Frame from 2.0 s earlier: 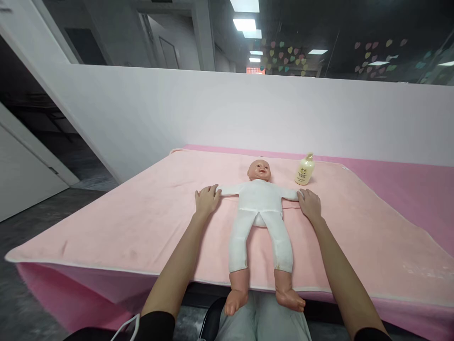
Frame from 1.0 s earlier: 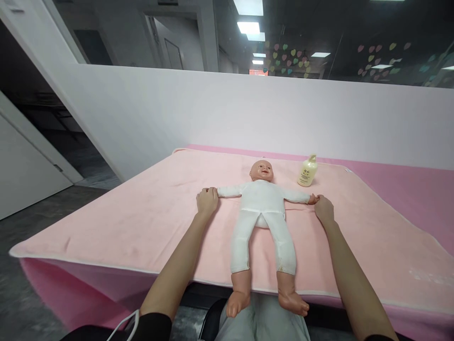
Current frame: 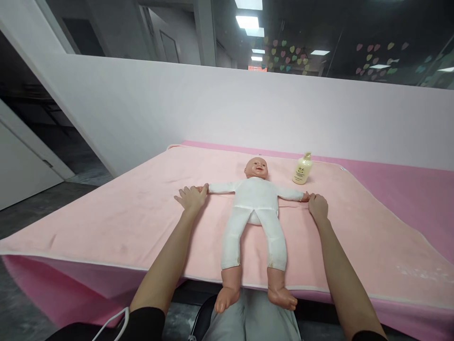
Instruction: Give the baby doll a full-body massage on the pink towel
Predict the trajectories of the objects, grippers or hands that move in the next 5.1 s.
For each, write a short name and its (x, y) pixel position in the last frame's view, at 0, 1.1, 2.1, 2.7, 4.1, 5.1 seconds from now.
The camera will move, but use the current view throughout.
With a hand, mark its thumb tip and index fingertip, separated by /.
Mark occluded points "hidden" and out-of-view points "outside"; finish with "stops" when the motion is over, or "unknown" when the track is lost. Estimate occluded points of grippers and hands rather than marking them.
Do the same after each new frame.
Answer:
left hand: (208, 185)/(199, 188) (219, 185)/(219, 183) (225, 179)/(223, 179) (236, 175)/(232, 169) (248, 189)/(256, 180) unknown
right hand: (313, 195)/(311, 199) (292, 190)/(302, 183) (289, 181)/(290, 181) (267, 190)/(262, 178) (270, 186)/(265, 175) unknown

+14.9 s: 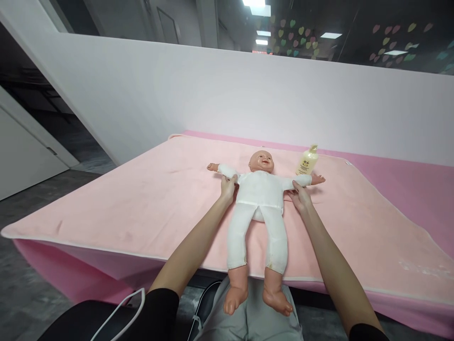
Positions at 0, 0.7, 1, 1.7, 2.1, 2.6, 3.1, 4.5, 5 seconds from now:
left hand: (237, 175)/(233, 174) (245, 171)/(242, 165) (245, 165)/(242, 159) (250, 167)/(247, 169) (251, 170)/(247, 168) (251, 170)/(246, 168) (250, 170)/(246, 168) (236, 182)/(238, 175) (246, 166)/(244, 170)
right hand: (292, 181)/(295, 179) (285, 195)/(286, 183) (284, 192)/(288, 181) (292, 203)/(285, 200) (293, 204)/(283, 203) (292, 203)/(283, 200) (278, 174)/(280, 176) (288, 189)/(288, 183) (280, 174)/(280, 177)

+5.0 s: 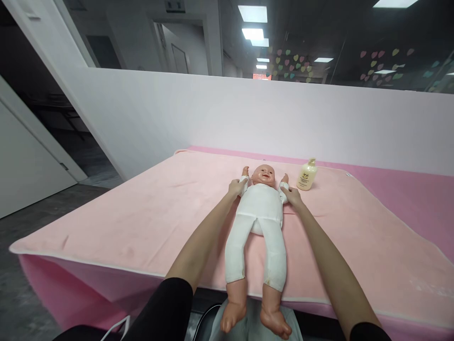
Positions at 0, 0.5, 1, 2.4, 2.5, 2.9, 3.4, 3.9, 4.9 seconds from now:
left hand: (248, 181)/(246, 184) (233, 210)/(234, 203) (244, 181)/(243, 180) (246, 176)/(244, 172) (245, 175)/(243, 174) (244, 179)/(240, 175) (232, 215)/(239, 204) (245, 181)/(241, 176) (235, 209)/(238, 204)
right hand: (281, 188)/(282, 191) (289, 219)/(286, 217) (284, 189)/(285, 193) (284, 187)/(284, 183) (282, 186)/(282, 184) (283, 190)/(284, 185) (289, 217)/(287, 213) (282, 187)/(282, 186) (289, 220)/(291, 215)

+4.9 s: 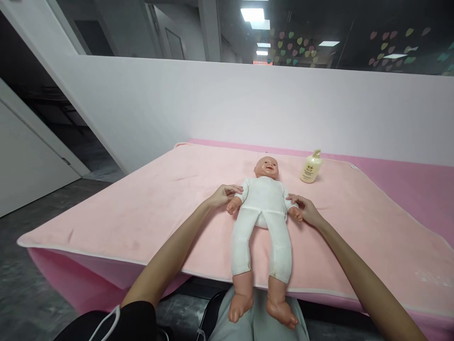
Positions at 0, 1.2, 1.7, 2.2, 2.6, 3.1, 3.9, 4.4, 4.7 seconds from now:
left hand: (238, 200)/(241, 195) (234, 203)/(237, 199) (234, 202)/(241, 191) (249, 169)/(247, 172) (244, 176)/(243, 170) (234, 195)/(236, 195) (226, 184)/(229, 181) (228, 187)/(233, 185) (230, 210)/(237, 205)
right hand: (293, 211)/(295, 206) (293, 210)/(295, 207) (291, 208)/(292, 203) (283, 179)/(283, 182) (289, 184)/(291, 179) (295, 200)/(297, 203) (326, 194)/(329, 191) (319, 198)/(318, 193) (314, 205)/(309, 200)

